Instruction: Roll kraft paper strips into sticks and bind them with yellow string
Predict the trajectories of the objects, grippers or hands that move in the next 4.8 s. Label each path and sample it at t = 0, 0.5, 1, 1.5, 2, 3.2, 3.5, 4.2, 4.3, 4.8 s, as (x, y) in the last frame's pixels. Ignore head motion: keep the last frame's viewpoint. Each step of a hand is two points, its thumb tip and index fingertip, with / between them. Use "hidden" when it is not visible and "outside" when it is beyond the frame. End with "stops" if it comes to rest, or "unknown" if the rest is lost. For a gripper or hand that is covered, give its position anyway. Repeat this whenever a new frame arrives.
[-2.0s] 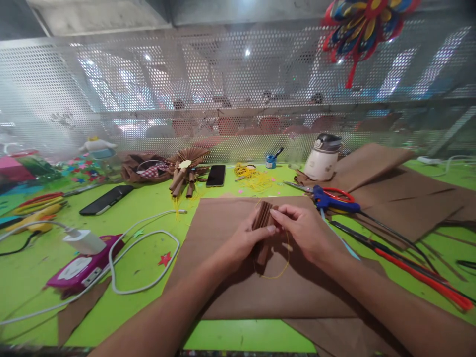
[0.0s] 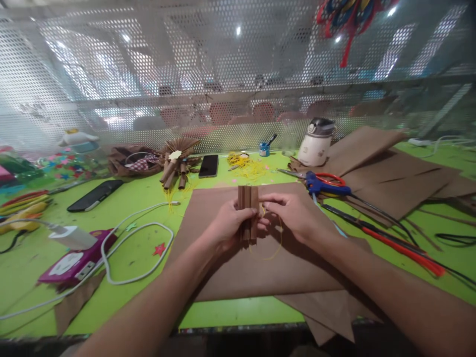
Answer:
pleated kraft paper bundle: (248, 213) (226, 202) (230, 199) (229, 206) (253, 223) (244, 221) (245, 220) (238, 214) stops
yellow string: (272, 254) (245, 239) (246, 231) (279, 230) (261, 198) (262, 197) (263, 199) (254, 245) (254, 246) (257, 248)
left hand: (260, 211)/(260, 203) (234, 198)/(233, 194) (239, 197)/(241, 195) (237, 204)/(247, 202) (263, 224)/(265, 227) (253, 219)/(264, 223) (252, 217)/(260, 220) (244, 213)/(249, 214) (244, 213)/(249, 214) (243, 209)/(245, 207)
right hand: (263, 206)/(253, 201) (249, 247)/(254, 243) (243, 240)/(243, 257) (269, 202)/(263, 213) (266, 198)/(258, 208) (276, 205)/(271, 218) (277, 207)/(279, 228) (263, 256)/(275, 272) (262, 259)/(274, 274) (267, 263)/(277, 276)

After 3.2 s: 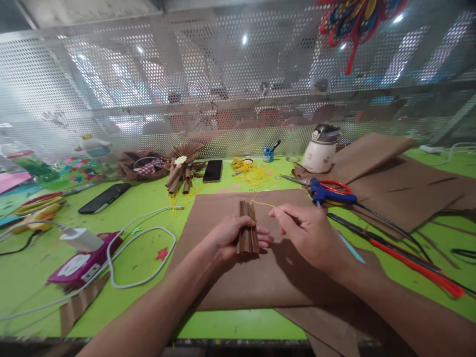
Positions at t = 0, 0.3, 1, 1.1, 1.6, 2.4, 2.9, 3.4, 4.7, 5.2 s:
pleated kraft paper bundle: (247, 228) (247, 227) (241, 220) (241, 221) (238, 218) (252, 227) (261, 242) (262, 245) (269, 222) (272, 222)
yellow string: (265, 204) (266, 207) (256, 253) (256, 255) (259, 257) (286, 311) (290, 318) (292, 317) (289, 311) (285, 291)
left hand: (256, 226)/(266, 231) (254, 224)/(263, 228) (247, 220)/(252, 221) (247, 219)/(252, 221) (246, 215)/(248, 214) (264, 226)/(267, 229) (277, 244)/(285, 241) (279, 248)/(293, 247) (282, 250)/(287, 200) (271, 238)/(288, 227)
right hand: (279, 214)/(273, 227) (279, 216)/(281, 237) (264, 265)/(277, 283) (264, 269)/(276, 285) (269, 272)/(279, 287) (277, 206)/(270, 194) (276, 217)/(274, 211) (282, 227)/(266, 210) (281, 217)/(280, 214) (282, 228)/(267, 205)

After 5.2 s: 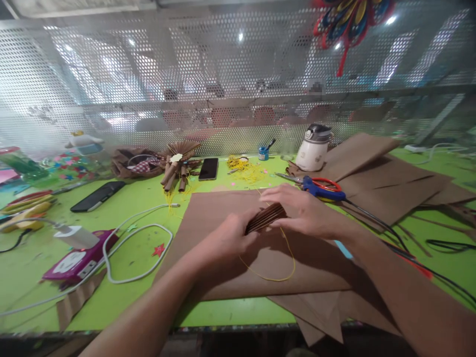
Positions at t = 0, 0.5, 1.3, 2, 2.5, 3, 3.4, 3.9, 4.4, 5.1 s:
pleated kraft paper bundle: (265, 217) (263, 219) (257, 210) (261, 211) (261, 187) (256, 193) (244, 201) (271, 218) (274, 218) (272, 212)
yellow string: (277, 280) (275, 280) (274, 270) (270, 265) (272, 224) (263, 215) (256, 207) (259, 198) (265, 204) (287, 214)
left hand: (264, 232)/(280, 222) (267, 238)/(275, 226) (257, 215)/(270, 207) (256, 215)/(261, 197) (229, 193)/(220, 179) (262, 209)/(273, 215) (249, 201)/(252, 205) (271, 224)/(272, 235) (267, 223)/(277, 234) (266, 218)/(274, 227)
right hand: (274, 223)/(261, 202) (272, 224)/(262, 219) (274, 211)/(267, 202) (275, 214)/(268, 212) (275, 198)/(273, 199) (259, 213)/(259, 218) (247, 238)/(255, 250) (293, 184)/(280, 174) (292, 191)/(284, 195) (298, 172)/(288, 173)

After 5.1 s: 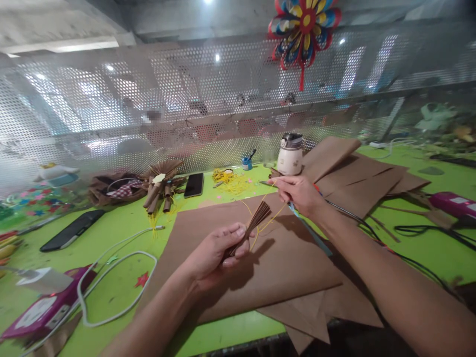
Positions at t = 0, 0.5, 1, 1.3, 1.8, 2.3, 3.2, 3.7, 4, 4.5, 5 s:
pleated kraft paper bundle: (251, 224) (227, 208) (227, 217) (223, 214) (236, 222) (244, 226) (247, 224) stops
yellow string: (268, 224) (240, 253) (230, 258) (223, 265) (236, 300) (239, 300) (240, 298) (241, 298) (242, 297) (241, 292) (241, 292)
left hand: (247, 231)/(255, 239) (226, 214)/(233, 211) (229, 216)/(235, 216) (225, 217)/(229, 216) (240, 223)/(242, 231) (248, 227)/(252, 237) (252, 231)/(256, 246) (247, 228)/(253, 246) (247, 228)/(251, 252) (249, 230)/(251, 248) (250, 230)/(258, 247)
right hand: (274, 182)/(267, 183) (241, 228)/(238, 238) (235, 265)/(233, 263) (232, 283)/(238, 287) (256, 205)/(252, 196) (255, 209)/(249, 196) (252, 224)/(245, 204) (250, 223)/(247, 203) (251, 225)/(246, 206) (255, 219)/(247, 203) (255, 214)/(249, 197)

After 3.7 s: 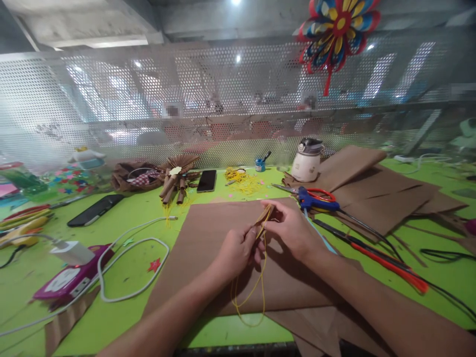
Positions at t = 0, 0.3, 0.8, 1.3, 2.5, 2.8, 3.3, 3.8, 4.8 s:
pleated kraft paper bundle: (261, 223) (260, 226) (261, 224) (264, 224) (264, 222) (264, 222) (267, 225) (266, 226) (280, 228)
yellow string: (250, 296) (251, 295) (251, 290) (252, 290) (255, 292) (257, 291) (257, 291) (258, 292) (263, 280)
left hand: (260, 227)/(265, 246) (261, 227)/(263, 252) (263, 230)/(263, 248) (265, 229)/(271, 248) (268, 231)/(264, 249) (266, 230)/(263, 249) (269, 231)/(268, 252) (271, 236)/(276, 251) (271, 250)/(269, 265)
right hand: (264, 223)/(261, 203) (265, 225)/(260, 206) (269, 219)/(262, 203) (270, 215)/(266, 196) (276, 199)/(270, 200) (275, 198)/(267, 200) (274, 199)/(269, 198) (274, 198)/(270, 196) (287, 236)/(271, 231)

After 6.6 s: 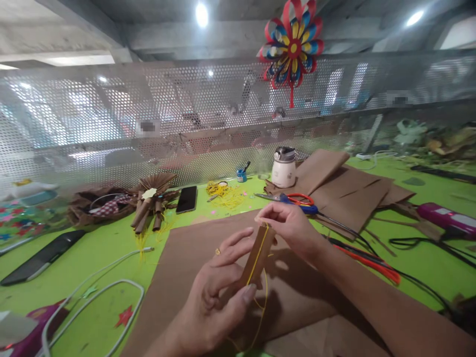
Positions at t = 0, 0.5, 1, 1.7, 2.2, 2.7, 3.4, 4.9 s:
pleated kraft paper bundle: (256, 260) (246, 247) (227, 238) (224, 235) (225, 238) (226, 239) (227, 239) (231, 241)
yellow string: (260, 309) (257, 307) (255, 320) (222, 318) (234, 328) (236, 323) (232, 333) (230, 318)
blue hot glue gun: (297, 205) (297, 205) (297, 205) (297, 205) (297, 205) (297, 205) (309, 183) (281, 225)
left hand: (255, 290)/(265, 298) (248, 274)/(262, 272) (235, 248)/(244, 248) (232, 242)/(236, 245) (232, 243)/(235, 248) (231, 241)/(235, 248) (235, 245)/(237, 250) (237, 247)/(244, 256)
right hand: (257, 221)/(260, 224) (241, 250)/(246, 252) (232, 282)/(235, 289) (229, 341)/(235, 346) (263, 199)/(268, 204) (279, 188)/(279, 184) (306, 192)/(304, 187) (287, 232)/(284, 252)

